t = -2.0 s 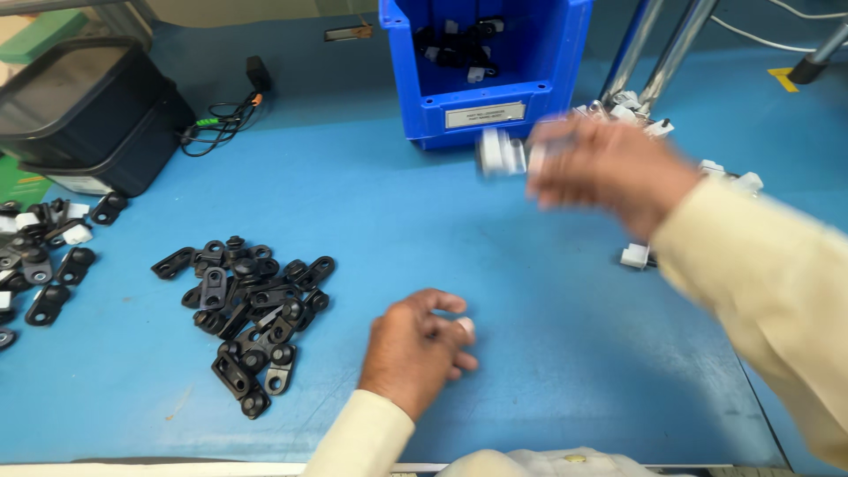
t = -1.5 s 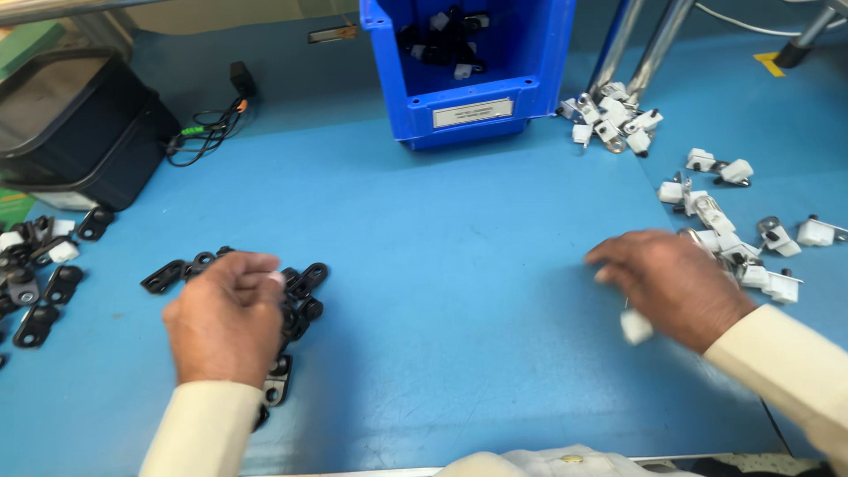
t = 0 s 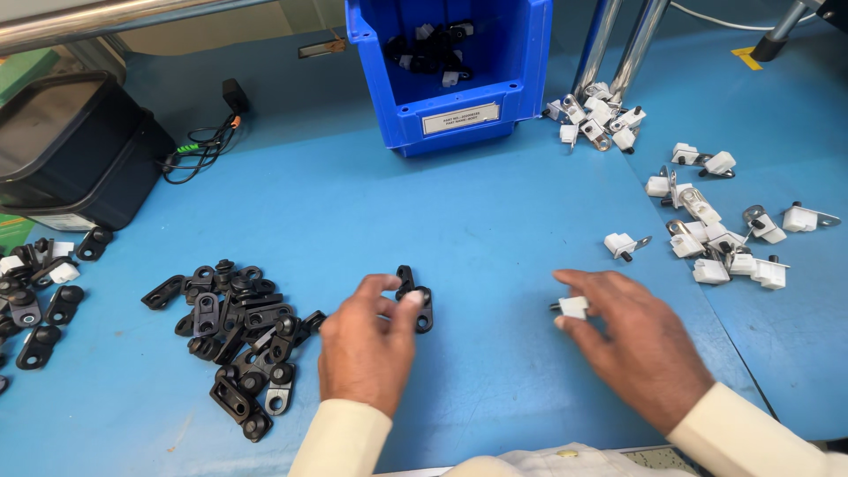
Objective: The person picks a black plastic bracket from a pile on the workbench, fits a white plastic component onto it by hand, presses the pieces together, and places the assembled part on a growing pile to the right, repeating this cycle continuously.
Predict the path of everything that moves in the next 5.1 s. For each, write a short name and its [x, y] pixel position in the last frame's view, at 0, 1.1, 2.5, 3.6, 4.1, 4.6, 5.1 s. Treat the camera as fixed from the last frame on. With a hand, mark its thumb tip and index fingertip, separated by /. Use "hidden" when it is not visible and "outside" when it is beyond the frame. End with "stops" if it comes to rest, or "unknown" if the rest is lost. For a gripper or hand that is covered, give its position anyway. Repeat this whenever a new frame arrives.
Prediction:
black plastic bracket: [421, 310] [480, 325] [517, 325] [511, 326] [509, 314] [526, 323] [521, 330]
white plastic component with metal tab: [572, 307] [576, 318] [534, 313] [524, 312] [519, 302] stops
left hand: [414, 307]/[395, 295] [477, 322]/[464, 319] [509, 327]/[505, 335] [499, 316]/[495, 322] [536, 323]/[507, 345] [533, 319]/[506, 340] [501, 314]/[507, 330]
right hand: [567, 329]/[560, 285] [565, 337]/[576, 301] [532, 329]/[535, 295] [518, 330]/[511, 302] [527, 308]/[507, 293] [523, 308]/[505, 298] [513, 315]/[507, 293]

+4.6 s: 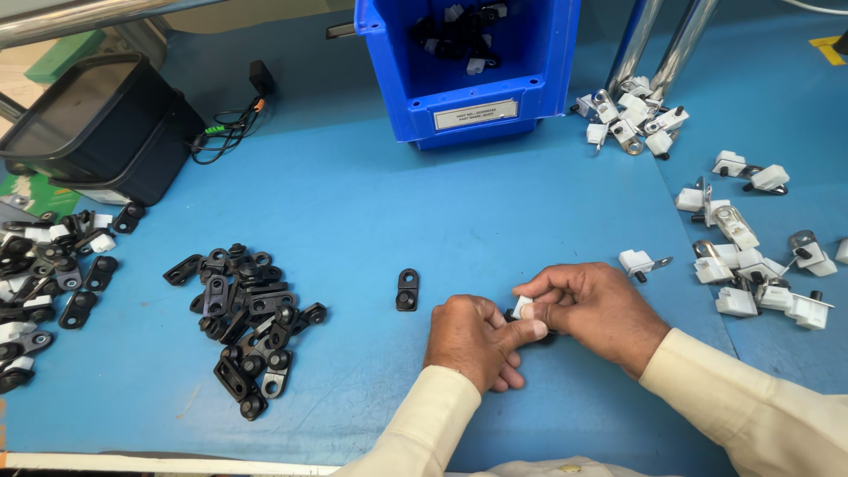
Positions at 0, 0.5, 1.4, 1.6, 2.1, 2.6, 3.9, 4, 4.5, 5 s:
black plastic bracket: [533, 331] [528, 337] [518, 331] [512, 324] [511, 327] [529, 335] [520, 321] [520, 321] [521, 309] [542, 315]
white plastic component with metal tab: [523, 307] [525, 314] [515, 309] [509, 308] [501, 326] [518, 332] [510, 321] [510, 321] [511, 312] [536, 319]
left hand: [541, 328]/[510, 346] [509, 319]/[514, 335] [514, 320]/[520, 342] [526, 323]/[532, 349] [510, 340]/[495, 338] [530, 346]/[517, 325] [518, 340]/[507, 315] [524, 336]/[510, 316] [529, 319]/[505, 307] [523, 320]/[531, 322]
right hand: [534, 314]/[517, 301] [521, 321]/[518, 297] [513, 306]/[512, 308] [509, 304]/[518, 307] [517, 297]/[529, 328] [527, 315]/[535, 335] [532, 332]/[522, 331] [535, 340]/[531, 346] [550, 319]/[539, 341] [557, 282]/[550, 306]

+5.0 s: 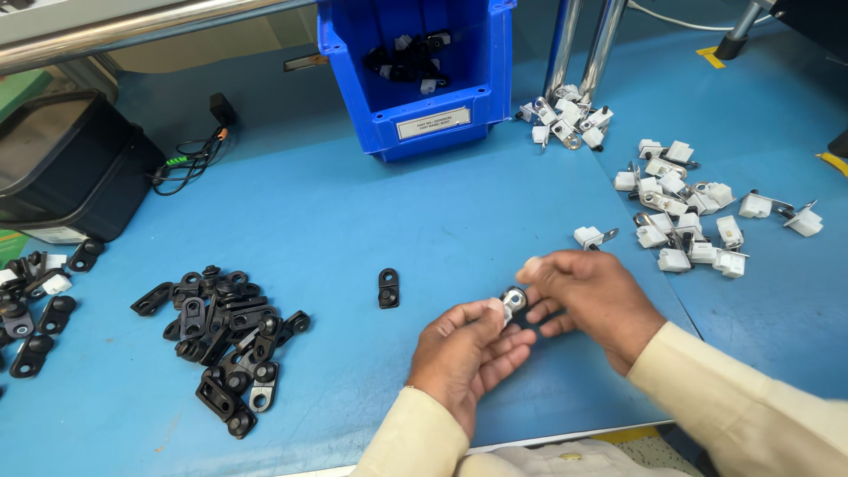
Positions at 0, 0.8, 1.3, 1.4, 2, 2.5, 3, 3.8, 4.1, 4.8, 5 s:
black plastic bracket: [513, 301] [516, 299] [509, 304] [507, 307] [527, 306] [531, 301] [526, 300] hidden hidden hidden hidden
white plastic component with metal tab: [507, 306] [515, 303] [517, 302] [517, 302] [520, 301] [524, 297] [517, 296] hidden hidden hidden hidden
black plastic bracket: [388, 288] [388, 288] [388, 288] [388, 288] [388, 288] [388, 288] [388, 288] [388, 288] [385, 275] [467, 309] [491, 312]
white plastic component with metal tab: [588, 237] [588, 237] [588, 237] [588, 237] [588, 237] [588, 237] [588, 237] [588, 237] [582, 242] [537, 270] [539, 263]
left hand: [495, 308]/[504, 311] [506, 292]/[525, 310] [513, 296]/[513, 310] [523, 298]/[514, 307] [515, 300]/[518, 317] [515, 285]/[522, 310] [522, 313]/[511, 300] [394, 306]/[354, 276] [363, 287]/[362, 277] [449, 303]/[450, 303] [474, 304]/[472, 295]
right hand: [521, 268]/[518, 293] [533, 283]/[526, 307] [528, 285]/[524, 301] [524, 284]/[521, 300] [534, 310]/[521, 288] [542, 306]/[522, 278] [538, 294]/[526, 289] [603, 212]/[589, 203] [566, 255]/[562, 233] [527, 286]/[524, 260] [530, 277]/[529, 256]

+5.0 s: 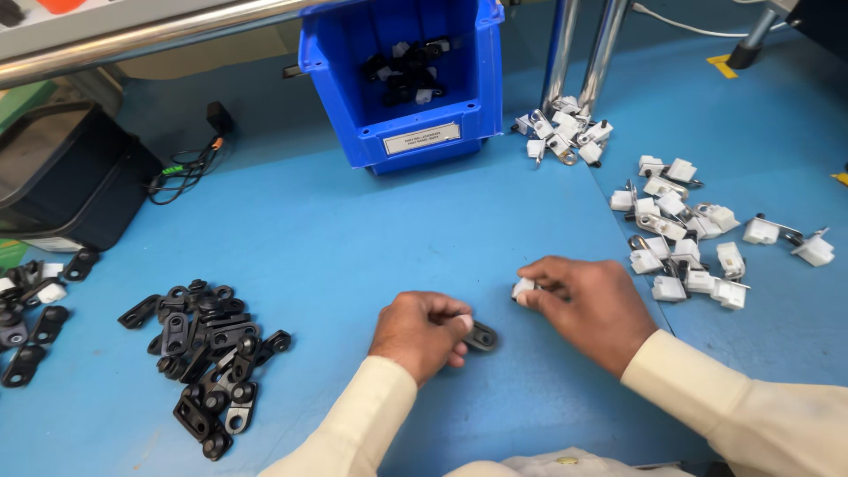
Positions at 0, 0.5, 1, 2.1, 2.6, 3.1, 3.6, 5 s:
black plastic bracket: [477, 335] [495, 323] [490, 323] [471, 321] [469, 313] [472, 316] [482, 326] [467, 317]
white plastic component with metal tab: [525, 289] [502, 304] [490, 303] [476, 314] [477, 304] [477, 303] [477, 305] [469, 306]
left hand: [466, 320]/[465, 310] [487, 321]/[467, 318] [483, 318]/[471, 326] [471, 325]/[465, 334] [500, 321]/[476, 345] [497, 324]/[469, 341] [466, 316]/[472, 330] [486, 324]/[475, 340]
right hand: [523, 295]/[522, 273] [506, 312]/[506, 291] [497, 309]/[497, 286] [484, 327]/[475, 299] [490, 303]/[477, 293] [480, 307]/[474, 298] [479, 310]/[477, 300] [467, 298]/[471, 304]

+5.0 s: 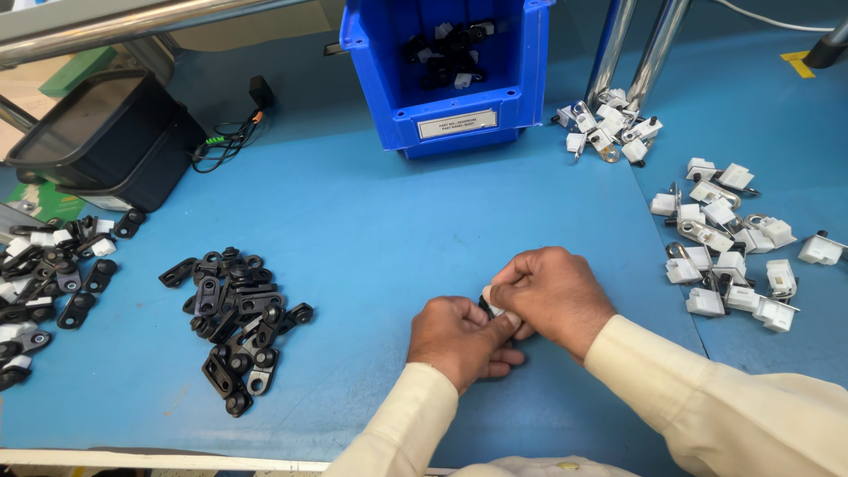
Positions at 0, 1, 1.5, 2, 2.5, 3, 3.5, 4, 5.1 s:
black plastic bracket: [489, 309] [514, 311] [504, 302] [507, 295] [524, 297] [550, 326] [526, 292] [512, 291] [497, 305]
white plastic component with metal tab: [492, 298] [508, 316] [496, 307] [497, 295] [521, 299] [551, 329] [532, 292] [515, 295] [500, 306]
left hand: [507, 317]/[494, 332] [517, 330]/[507, 313] [509, 322]/[499, 291] [510, 301]/[499, 284] [532, 315]/[520, 291] [564, 339]/[554, 325] [524, 291]/[521, 302] [511, 305]/[510, 308] [504, 314]/[510, 315]
right hand: [490, 289]/[494, 296] [527, 303]/[525, 320] [522, 310]/[520, 329] [544, 295]/[517, 308] [545, 298]/[536, 317] [583, 317]/[586, 317] [598, 280]/[566, 305] [541, 286]/[534, 304] [523, 272]/[514, 306]

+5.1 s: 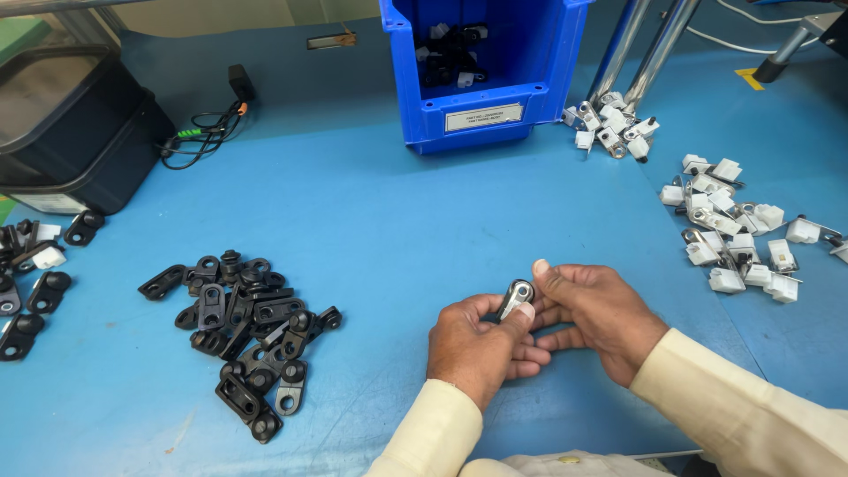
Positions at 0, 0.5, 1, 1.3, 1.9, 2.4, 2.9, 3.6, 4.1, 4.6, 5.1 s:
black plastic bracket: [514, 299] [520, 313] [515, 314] [513, 309] [512, 297] [520, 301] [519, 334] hidden hidden hidden hidden
white plastic component with metal tab: [517, 301] [523, 317] [520, 318] [514, 312] [512, 300] [515, 302] [515, 330] hidden hidden hidden hidden
black plastic bracket: [326, 321] [326, 321] [326, 321] [326, 321] [326, 321] [326, 321] [326, 321] [340, 303] [430, 279] [463, 305] [473, 307]
white plastic component with metal tab: [701, 252] [701, 252] [701, 252] [701, 252] [701, 252] [701, 252] [701, 252] [694, 255] [655, 268] [606, 274] [586, 250]
left hand: [527, 307]/[527, 309] [538, 323]/[524, 322] [538, 320]/[521, 319] [523, 312]/[521, 321] [526, 298]/[522, 310] [532, 326]/[503, 289] [509, 348]/[495, 321] [320, 296]/[319, 266] [438, 260]/[424, 265] [478, 282]/[462, 304] [478, 317]/[470, 291]
right hand: [537, 266]/[529, 300] [534, 278]/[534, 304] [525, 283]/[530, 307] [537, 277]/[534, 306] [542, 278]/[528, 297] [543, 295]/[525, 280] [528, 307]/[511, 300] [684, 257]/[686, 241] [661, 262]/[662, 241] [597, 293]/[581, 258] [577, 257]/[583, 228]

